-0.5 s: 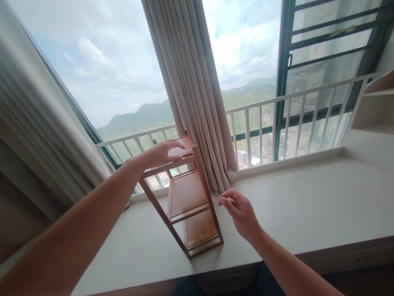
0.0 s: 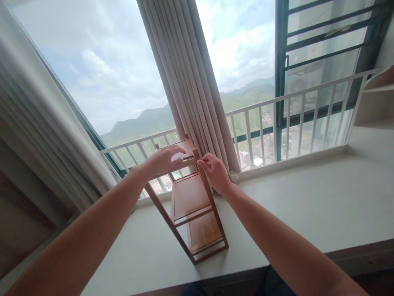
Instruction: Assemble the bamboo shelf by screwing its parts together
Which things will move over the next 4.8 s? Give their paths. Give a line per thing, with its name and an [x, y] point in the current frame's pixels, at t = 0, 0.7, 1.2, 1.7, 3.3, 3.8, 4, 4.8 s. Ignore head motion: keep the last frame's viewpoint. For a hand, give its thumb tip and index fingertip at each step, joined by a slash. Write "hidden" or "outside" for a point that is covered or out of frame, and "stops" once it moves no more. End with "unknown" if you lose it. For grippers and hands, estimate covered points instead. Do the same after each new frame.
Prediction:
left hand: [184, 159]/[187, 155] [186, 161]/[187, 156] [198, 168]/[202, 150] [204, 174]/[209, 166] [202, 171]/[200, 166] [200, 172]/[199, 166] stops
right hand: [199, 161]/[203, 166] [196, 156]/[198, 152] [197, 158]/[196, 156] [198, 166]/[198, 164] [202, 164]/[201, 161] [198, 164]/[208, 169] [200, 166]/[201, 164] [199, 166]/[206, 167]

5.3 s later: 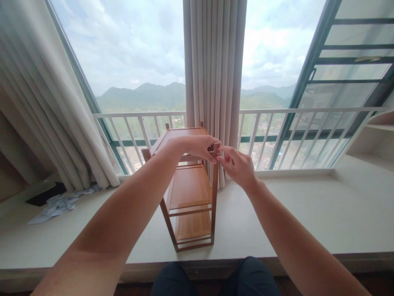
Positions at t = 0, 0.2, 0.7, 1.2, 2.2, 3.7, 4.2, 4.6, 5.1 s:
small silver hex key: [224, 157] [222, 155] [222, 156] [223, 158] [224, 161] [221, 159] [215, 161] [220, 157] [224, 159]
left hand: [216, 164]/[215, 157] [216, 164]/[216, 157] [215, 164]/[215, 157] [217, 162]/[217, 152] [219, 157]/[219, 156] [219, 154]/[223, 160] stops
right hand: [218, 157]/[219, 155] [218, 156]/[224, 160] [217, 156]/[219, 158] [234, 169]/[228, 169] [229, 167]/[227, 163] [219, 162]/[227, 163] [216, 162]/[216, 168] [224, 161]/[224, 168] [224, 163]/[230, 171]

